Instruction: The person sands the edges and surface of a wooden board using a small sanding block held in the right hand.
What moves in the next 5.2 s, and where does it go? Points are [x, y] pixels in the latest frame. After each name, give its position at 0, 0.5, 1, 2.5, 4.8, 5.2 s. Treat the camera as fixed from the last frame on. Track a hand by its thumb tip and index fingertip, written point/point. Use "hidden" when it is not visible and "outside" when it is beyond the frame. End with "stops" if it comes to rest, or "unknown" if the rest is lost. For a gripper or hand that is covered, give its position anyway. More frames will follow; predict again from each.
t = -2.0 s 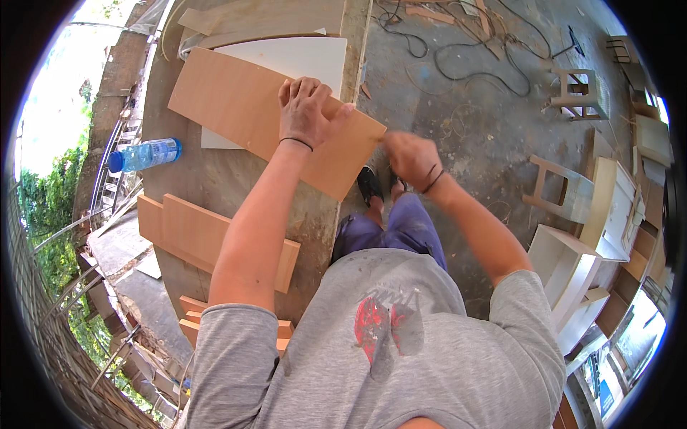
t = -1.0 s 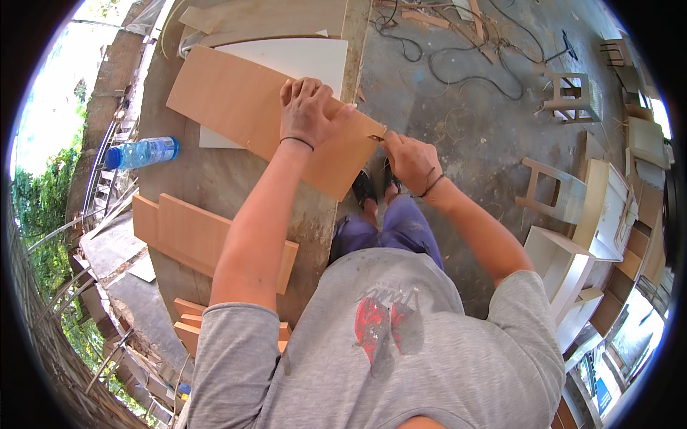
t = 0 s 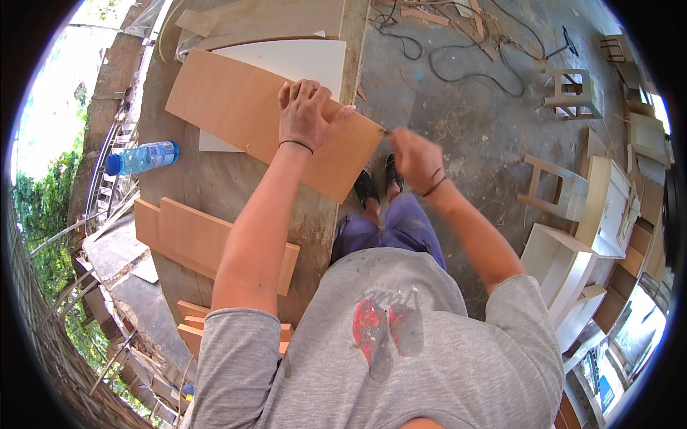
small flat grey sanding tool: [388, 132] [375, 145] hidden [378, 138] [446, 147] [429, 111]
left hand: [346, 110]/[327, 98] [344, 113]/[325, 100] [348, 108]/[328, 96] [348, 111]/[328, 99] [379, 129]/[372, 130] [381, 138]/[374, 125]
right hand: [393, 143]/[394, 140] [386, 151]/[386, 147] [401, 122]/[405, 122] [390, 142]/[394, 141] [445, 144]/[439, 139] [429, 108]/[427, 110]

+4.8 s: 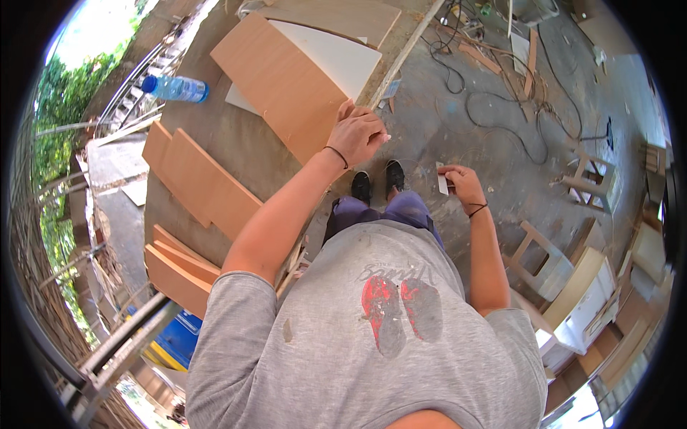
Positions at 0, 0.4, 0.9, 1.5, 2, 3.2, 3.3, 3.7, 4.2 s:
small flat grey sanding tool: [442, 179] [436, 141] [417, 122] [381, 139] [371, 144] [374, 135] [379, 144] [395, 179] [391, 177]
left hand: [385, 139]/[379, 138] [384, 148]/[383, 134] [352, 156]/[341, 135] [342, 133]/[315, 113] [340, 131]/[314, 113] stops
right hand: [443, 176]/[439, 170] [437, 138]/[435, 139] [416, 131]/[415, 130] [400, 146]/[384, 149] [396, 141]/[380, 144] [394, 131]/[381, 133] [409, 156]/[396, 161] [410, 164]/[399, 168] [407, 163]/[396, 163]

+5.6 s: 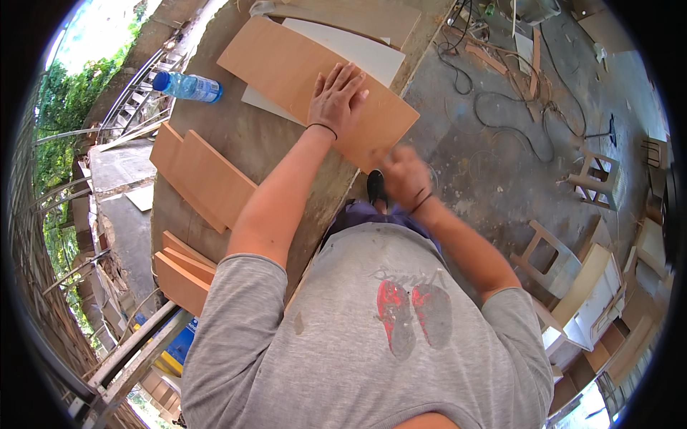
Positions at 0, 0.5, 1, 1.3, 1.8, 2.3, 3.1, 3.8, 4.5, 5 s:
left hand: [364, 97]/[363, 76] [366, 94]/[365, 75] [369, 91]/[366, 72] [367, 90]/[365, 71] [370, 87]/[366, 70] [371, 85]/[368, 66] stops
right hand: [387, 169]/[372, 153] [388, 170]/[374, 155] [396, 162]/[382, 144] [416, 132]/[407, 114] [419, 132]/[411, 116] [430, 127]/[418, 104] [372, 203]/[358, 193] [430, 118]/[416, 102] [375, 204]/[360, 197] [367, 211]/[355, 203]

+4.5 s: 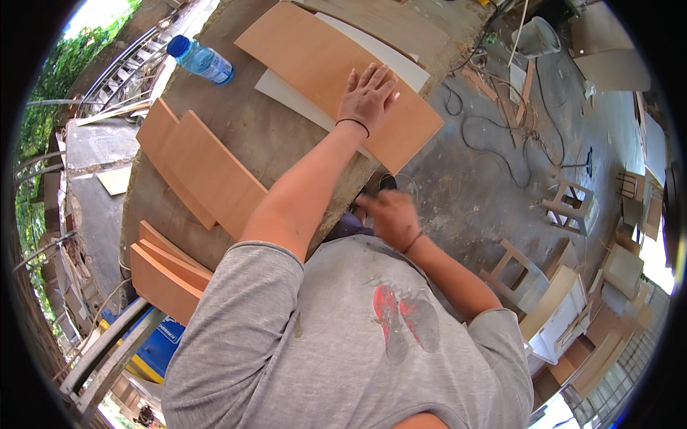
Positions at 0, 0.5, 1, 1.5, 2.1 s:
right hand: [378, 214]/[365, 205] [368, 219]/[357, 211] [371, 204]/[363, 187] [416, 156]/[415, 148] [437, 141]/[429, 127]

